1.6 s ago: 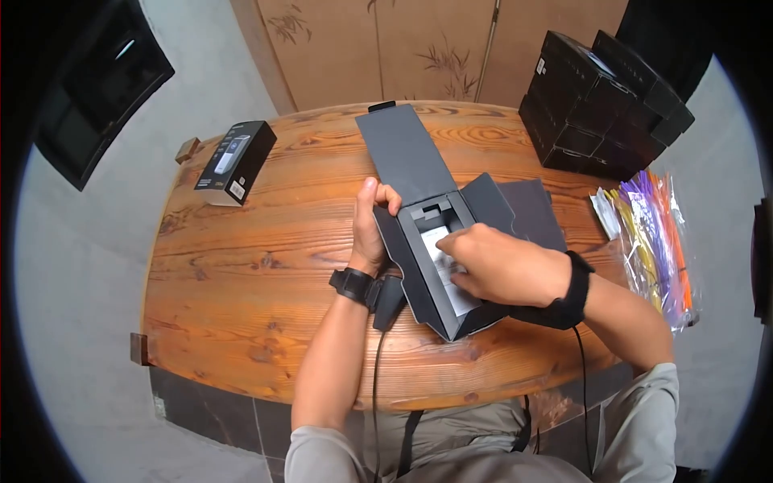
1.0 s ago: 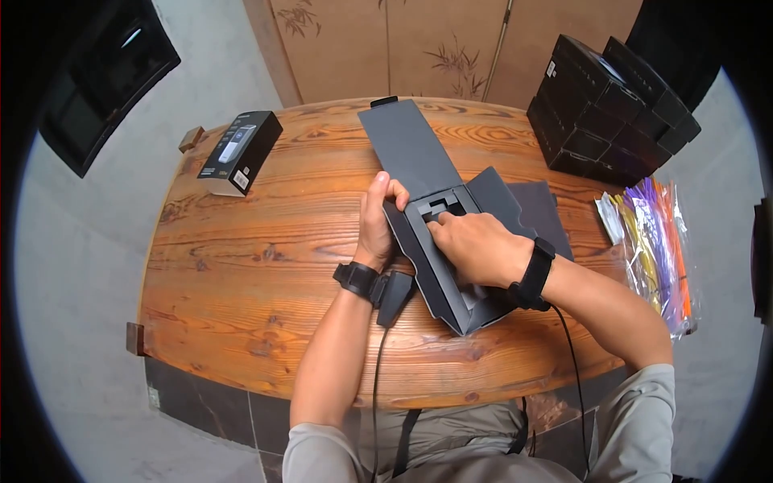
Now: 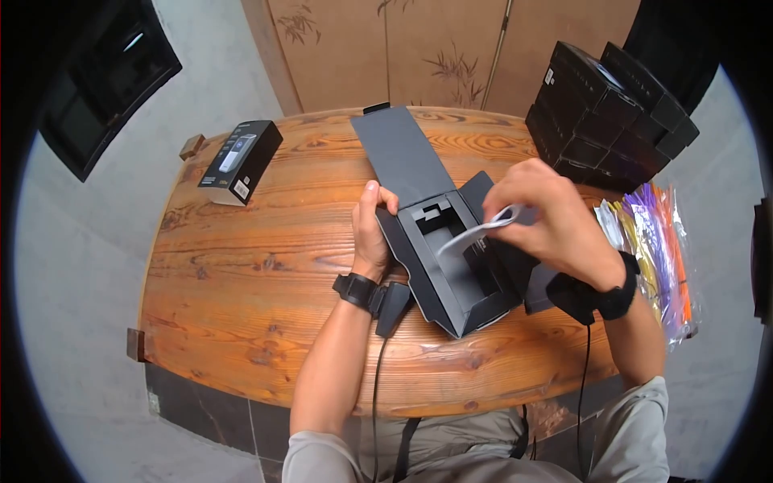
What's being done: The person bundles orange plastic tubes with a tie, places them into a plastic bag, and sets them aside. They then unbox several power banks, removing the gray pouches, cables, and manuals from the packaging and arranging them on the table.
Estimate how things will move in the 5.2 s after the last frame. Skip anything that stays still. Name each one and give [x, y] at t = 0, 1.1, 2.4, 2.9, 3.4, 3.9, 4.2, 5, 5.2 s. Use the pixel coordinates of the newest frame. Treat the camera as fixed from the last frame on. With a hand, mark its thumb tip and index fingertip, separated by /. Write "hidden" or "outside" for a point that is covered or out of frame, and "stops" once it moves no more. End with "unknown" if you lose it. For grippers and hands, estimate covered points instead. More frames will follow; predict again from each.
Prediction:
black inner box with robot face lid: [449, 262] [437, 225] [464, 203] stops
white folded manual leaflets: [477, 233] [488, 276] [482, 289] [502, 267] [491, 287] [499, 274] [497, 266] stops
left hand: [365, 181]/[391, 213] [413, 190]/[367, 159] [441, 209]/[443, 208] [497, 269]/[493, 261] [491, 293]/[485, 285] [482, 281]/[479, 279] [488, 275]/[487, 272] stops
right hand: [504, 228]/[498, 215] [500, 275]/[500, 267] [504, 292]/[504, 283] [521, 277]/[519, 265] [502, 297]/[505, 283] [518, 282]/[520, 250] [514, 276]/[509, 270] [518, 273]/[512, 257] [516, 274]/[513, 246]

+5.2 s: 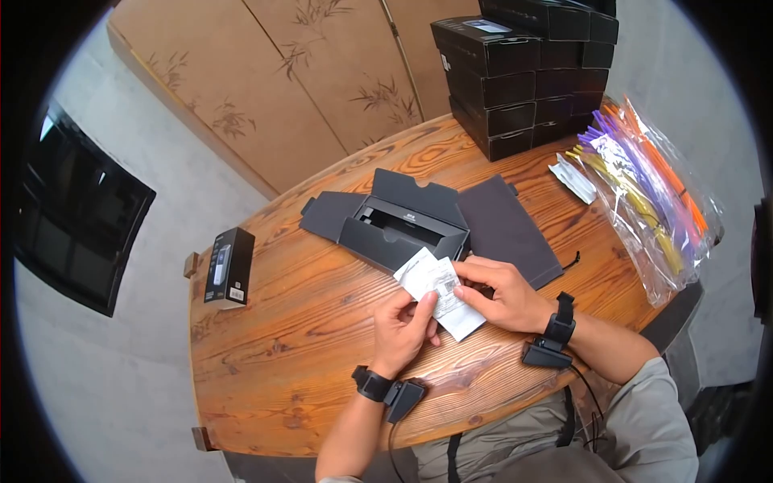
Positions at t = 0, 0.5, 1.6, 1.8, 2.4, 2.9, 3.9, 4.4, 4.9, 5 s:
left hand: [433, 297]/[441, 295] [430, 296]/[436, 295] [428, 292]/[431, 290] [427, 292]/[430, 288] [418, 287]/[427, 284] [406, 285]/[423, 285] [418, 290]/[421, 281] stops
right hand: [459, 292]/[447, 266] [460, 290]/[448, 267] [454, 315]/[443, 259] [457, 312]/[443, 264] [458, 311]/[444, 266] [456, 308]/[441, 274] [456, 312]/[449, 284] [456, 312]/[458, 288] stops

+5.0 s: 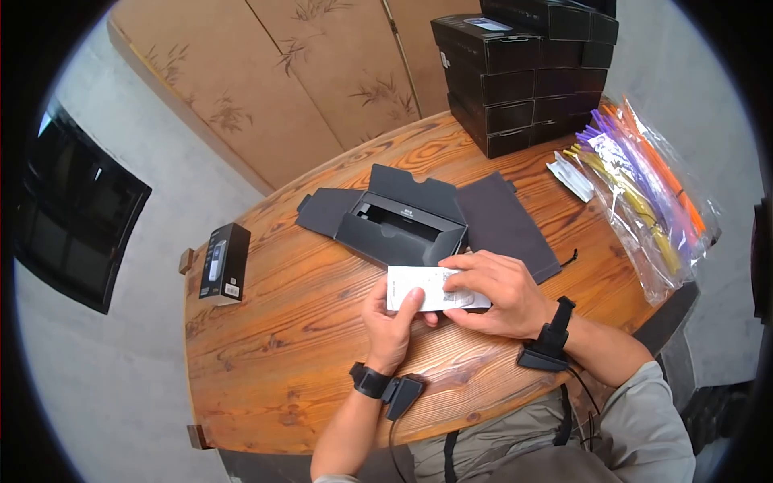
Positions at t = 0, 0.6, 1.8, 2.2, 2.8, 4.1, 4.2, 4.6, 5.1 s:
black inner box with robot face lid: [402, 232] [402, 232] [402, 232] [397, 243] [401, 258] [395, 287] stops
white folded manual leaflets: [434, 289] [492, 258] [602, 267] stops
left hand: [418, 287]/[418, 278] [382, 274]/[391, 276] [349, 268]/[355, 263] [346, 267]/[331, 252] [355, 263]/[338, 245] [356, 264]/[322, 248] [357, 264]/[322, 248] [357, 264]/[320, 249] [356, 263]/[330, 244]
right hand: [456, 308]/[456, 285] [516, 287]/[523, 263] [484, 246]/[493, 196] [446, 265]/[447, 242] [447, 276]/[452, 274] [436, 317]/[421, 279] [436, 317]/[421, 279] unknown

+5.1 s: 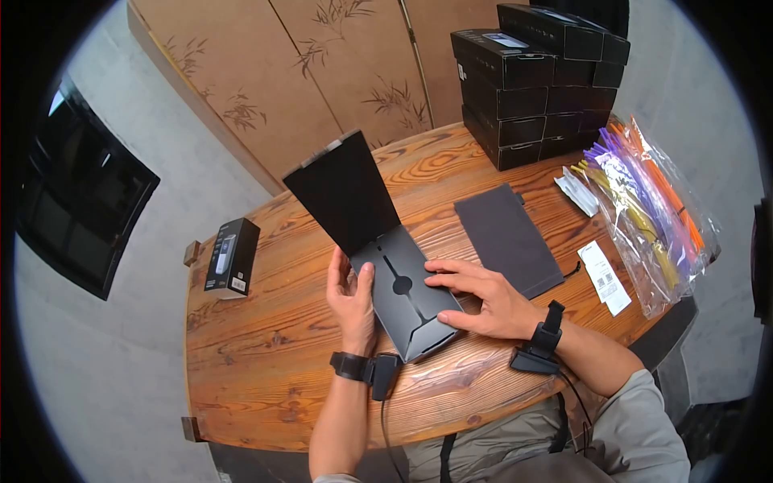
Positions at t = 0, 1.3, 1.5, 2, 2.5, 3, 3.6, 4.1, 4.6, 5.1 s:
black inner box with robot face lid: [405, 290] [413, 284] [412, 286] [410, 286] [411, 280] [411, 277] [412, 275] [412, 275] [411, 273] [406, 259]
left hand: [369, 264]/[342, 244] [365, 276]/[358, 237] [367, 271]/[362, 238] [374, 268]/[358, 237] [385, 273]/[360, 237] [389, 276]/[365, 236] [392, 277]/[369, 236] [392, 276]/[370, 237] [390, 274]/[372, 238] [389, 274]/[365, 239]
right hand: [446, 318]/[433, 281] [450, 311]/[444, 249] [451, 325]/[443, 250] [445, 344]/[441, 254] [445, 334]/[434, 258] [447, 330]/[425, 273] [442, 331]/[422, 283] [441, 330]/[421, 297] [442, 330]/[419, 318] [449, 301]/[436, 263]

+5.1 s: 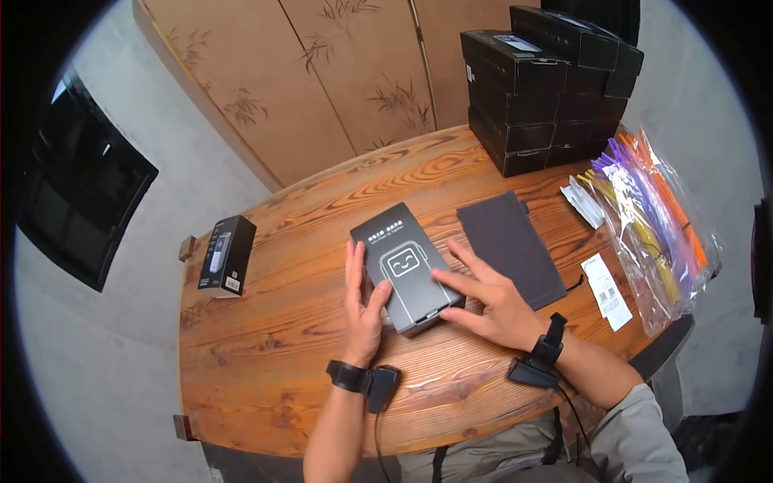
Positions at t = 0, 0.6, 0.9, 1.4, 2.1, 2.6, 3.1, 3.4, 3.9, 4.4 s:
black inner box with robot face lid: [406, 268] [406, 255] [391, 222] [394, 208] [380, 185] stops
left hand: [387, 283]/[364, 244] [427, 310]/[411, 277] [398, 285]/[393, 268] [420, 296]/[417, 266] [412, 266]/[388, 226] [397, 281]/[393, 259] [388, 280]/[391, 267] [389, 281]/[394, 270] stops
right hand: [449, 314]/[437, 275] [457, 301]/[467, 285] [451, 311]/[443, 273] [451, 330]/[435, 300] [454, 329]/[438, 302] [475, 291]/[471, 270] [481, 296]/[483, 276] [524, 232]/[526, 194] [595, 76]/[590, 18] [585, 68]/[586, 28]

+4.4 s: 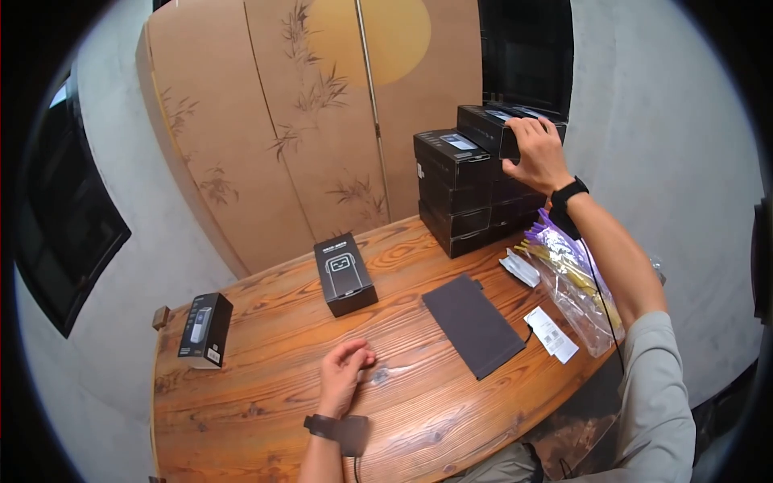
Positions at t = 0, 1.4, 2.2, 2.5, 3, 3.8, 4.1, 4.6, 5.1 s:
black power bank box with printed sleeve: [494, 129] [395, 364] [386, 360] [384, 364] [375, 367] [369, 356] [370, 355] stops
left hand: [364, 350]/[367, 342] [345, 343]/[346, 333] [346, 343]/[336, 337] [338, 343]/[331, 343] [300, 345]/[315, 358] [296, 346]/[315, 351] [298, 346]/[314, 350] [300, 345]/[316, 349] [316, 346]/[322, 349]
right hand: [510, 159]/[511, 125] [433, 407]/[408, 391] [426, 397]/[401, 331] [431, 397]/[407, 333] [431, 384]/[410, 336] [426, 376]/[421, 320] [427, 380]/[419, 326] [427, 377]/[421, 326] [430, 384]/[419, 324]

